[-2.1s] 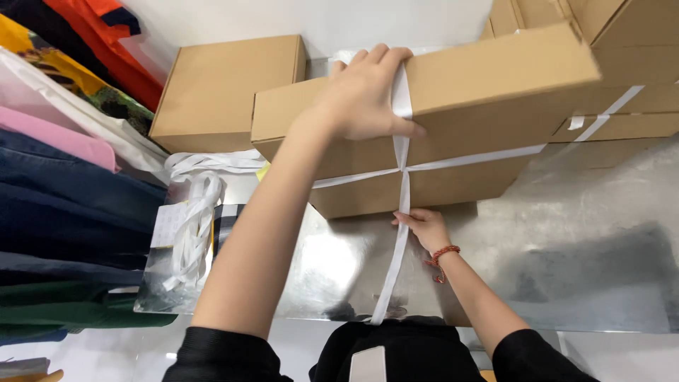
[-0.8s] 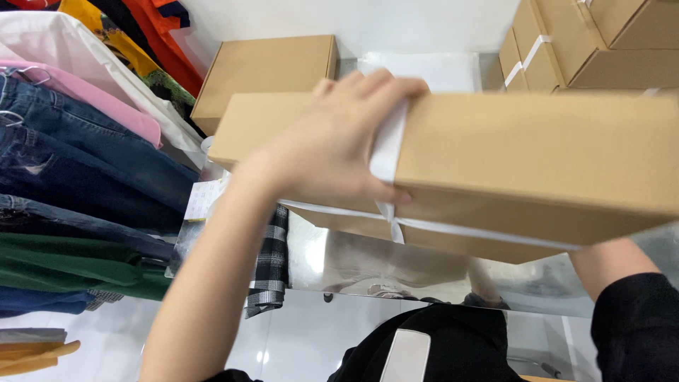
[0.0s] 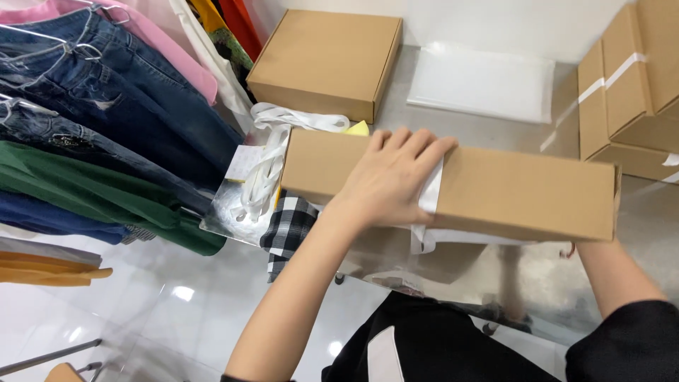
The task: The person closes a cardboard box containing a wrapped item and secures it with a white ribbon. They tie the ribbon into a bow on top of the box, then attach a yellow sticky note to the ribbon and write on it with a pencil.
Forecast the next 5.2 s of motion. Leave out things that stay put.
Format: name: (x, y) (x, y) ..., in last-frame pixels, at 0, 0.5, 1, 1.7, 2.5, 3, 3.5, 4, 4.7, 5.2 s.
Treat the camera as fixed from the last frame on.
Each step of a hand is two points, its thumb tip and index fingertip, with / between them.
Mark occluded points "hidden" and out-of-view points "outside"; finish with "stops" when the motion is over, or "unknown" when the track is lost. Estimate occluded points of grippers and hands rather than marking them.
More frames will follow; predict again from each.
brown cardboard box: (451, 191) (460, 160) (491, 116) (527, 89) (500, 197) (475, 185) (477, 182) (477, 190) (482, 183) (482, 178)
white ribbon: (428, 212) (437, 201) (447, 169) (448, 182) (474, 166) (471, 193) (470, 192) (469, 198) (475, 182) (478, 170)
left hand: (436, 220)/(451, 141) (457, 176)/(468, 102) (464, 119)/(474, 32) (467, 138)/outside (471, 221)/(505, 192) (465, 256)/(485, 249) (466, 224)/(453, 195) (382, 170)/(370, 179) (389, 159)/(395, 169) (389, 150)/(395, 160)
right hand: (517, 186)/(503, 189) (453, 247)/(440, 230) (437, 230)/(412, 226) (561, 123)/(518, 136) (532, 101)/(494, 92) (508, 182)/(485, 178) (508, 223)/(488, 220) (575, 212)/(557, 225) (578, 192)/(554, 207) (575, 180)/(555, 200)

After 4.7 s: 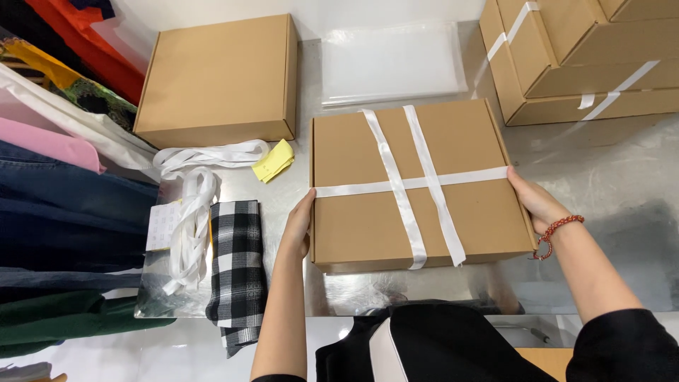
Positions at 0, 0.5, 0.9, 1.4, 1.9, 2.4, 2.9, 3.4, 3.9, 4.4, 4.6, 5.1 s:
brown cardboard box: (416, 185) (414, 178) (411, 176) (409, 172) (403, 173) (406, 172) (412, 175) (417, 185) (425, 194) stops
white ribbon: (410, 184) (408, 172) (405, 174) (401, 171) (388, 154) (385, 147) (385, 147) (393, 154) (408, 168) (415, 176) (418, 175) (408, 175)
left hand: (313, 190)/(325, 195) (311, 178)/(323, 184) (318, 179)/(318, 175) (362, 188)/(348, 168) (403, 211)/(383, 184) (404, 205)/(383, 184) (407, 209)/(386, 186) (413, 208)/(396, 189) (415, 209)/(403, 203) (412, 191)/(409, 190) (408, 179)/(395, 162) (399, 194)/(396, 184)
right hand: (507, 167)/(490, 184) (501, 156)/(490, 178) (498, 155)/(486, 165) (424, 124)/(428, 93) (385, 101)/(378, 88) (406, 100)/(402, 96) (403, 102)/(400, 98) (412, 114)/(407, 114) (416, 145)/(410, 145) (408, 202)/(402, 199) (415, 219)/(408, 216) (433, 170)/(420, 162)

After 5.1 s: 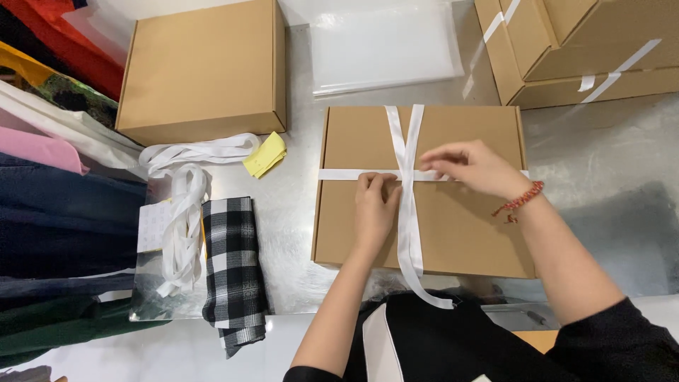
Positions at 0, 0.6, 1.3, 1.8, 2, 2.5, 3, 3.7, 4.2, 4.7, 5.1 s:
brown cardboard box: (421, 189) (419, 191) (420, 194) (421, 190) (422, 190) (422, 192) (423, 188) (407, 177) stops
white ribbon: (407, 175) (405, 178) (405, 182) (410, 181) (414, 180) (414, 181) (412, 174) (412, 174) (397, 171) (386, 159) (394, 151)
left hand: (397, 191)/(394, 182) (410, 209)/(399, 194) (410, 209)/(397, 201) (411, 196)/(402, 203) (412, 198)/(406, 201) (403, 188)/(405, 196) (355, 188)/(353, 181) (307, 192)/(300, 181) (395, 171)/(374, 181) (401, 167)/(398, 163) (398, 157)/(387, 157)
right hand: (432, 167)/(418, 158) (382, 114)/(388, 105) (437, 100)/(431, 85) (413, 120)/(409, 107) (423, 110)/(413, 101) (421, 119)/(415, 115) (501, 182)/(531, 152) (484, 185)/(506, 156) (457, 133)/(455, 114) (400, 97)/(394, 92) (402, 83)/(397, 80)

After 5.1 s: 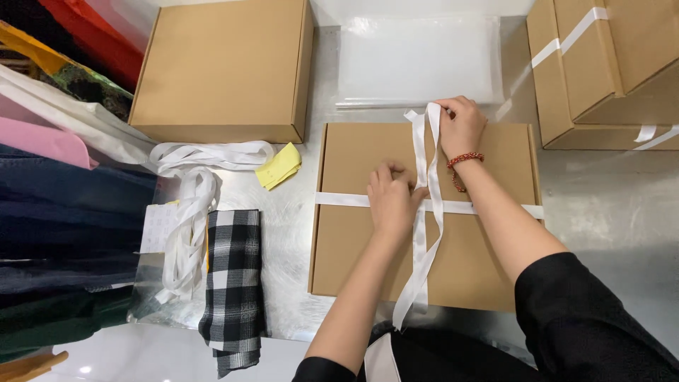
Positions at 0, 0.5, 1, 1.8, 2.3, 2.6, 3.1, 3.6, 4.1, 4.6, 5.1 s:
white ribbon: (424, 202) (428, 194) (429, 204) (439, 288) (414, 242) (410, 236) (412, 234) (421, 225) (423, 227) (437, 239) (450, 279)
left hand: (425, 193)/(412, 191) (429, 177)/(416, 180) (416, 176)/(406, 173) (462, 199)/(460, 186) (410, 196)/(409, 187) (412, 216)/(412, 213) (417, 230)/(417, 224) (422, 216)/(423, 222) (423, 220)/(426, 224) (423, 221)/(421, 223) (418, 251)/(438, 246)
right hand: (438, 108)/(433, 104) (433, 107)/(426, 107) (444, 183)/(434, 179) (441, 262)/(438, 260) (445, 154)/(459, 153) (458, 146)/(462, 146) (441, 164)/(443, 166) (435, 175)/(441, 171) (440, 178)/(443, 176) (446, 194)/(459, 166) (458, 268)/(451, 272)

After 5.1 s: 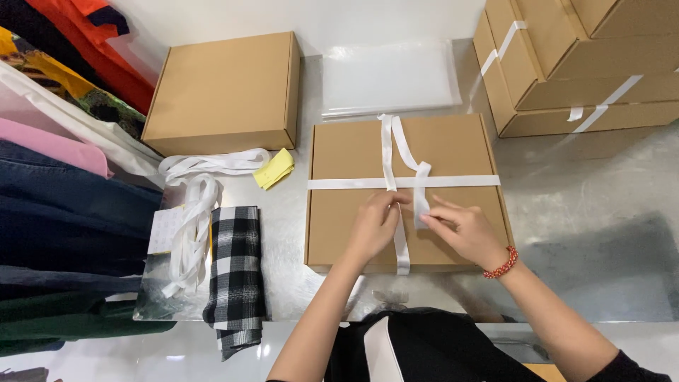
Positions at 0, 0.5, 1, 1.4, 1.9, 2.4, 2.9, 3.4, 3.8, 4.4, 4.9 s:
white ribbon: (401, 183) (400, 184) (397, 187) (397, 187) (400, 194) (396, 198) (397, 195) (400, 188) (399, 185) stops
left hand: (393, 209)/(409, 203) (408, 244)/(416, 240) (412, 262)/(425, 249) (383, 214)/(388, 207) (392, 220)/(389, 211) (375, 225)/(377, 228) (368, 203)/(372, 203) (393, 177)/(388, 156) (402, 150)/(393, 147) (384, 148)/(373, 144) (394, 205)/(378, 190)
right hand: (427, 220)/(422, 225) (413, 230)/(404, 239) (410, 167)/(409, 165) (385, 163)/(392, 160) (398, 217)/(401, 218) (394, 236)/(387, 230) (395, 224)/(390, 219) (396, 214)/(392, 209) (401, 181)/(410, 156) (406, 101)/(395, 96) (387, 86)/(391, 96)

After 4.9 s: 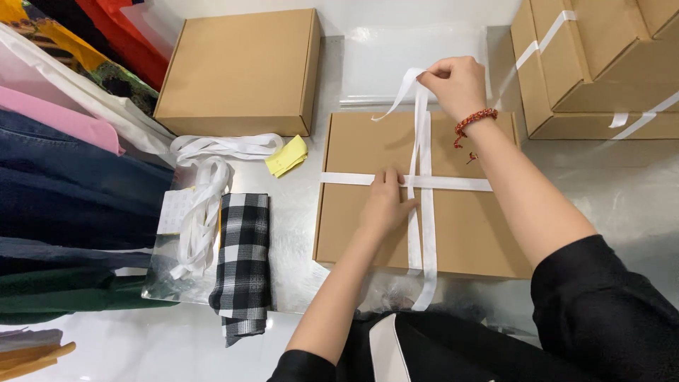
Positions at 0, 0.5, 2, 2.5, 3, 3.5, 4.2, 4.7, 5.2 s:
white ribbon: (419, 181) (420, 183) (418, 188) (423, 187) (420, 185) (418, 183) (424, 180) (423, 194) (421, 206)
left hand: (414, 204)/(399, 187) (404, 194)/(394, 186) (406, 196)/(404, 197) (453, 193)/(447, 196) (421, 194)/(412, 194) (411, 212)/(404, 213) (388, 183)/(389, 186) (388, 190)/(385, 196) (388, 191)/(382, 196)
right hand: (419, 76)/(423, 87) (418, 86)/(421, 93) (420, 217)/(422, 215) (399, 234)/(403, 233) (449, 231)/(446, 243) (441, 193)/(440, 196) (491, 183)/(485, 184) (490, 205)/(483, 211) (438, 212)/(450, 228)

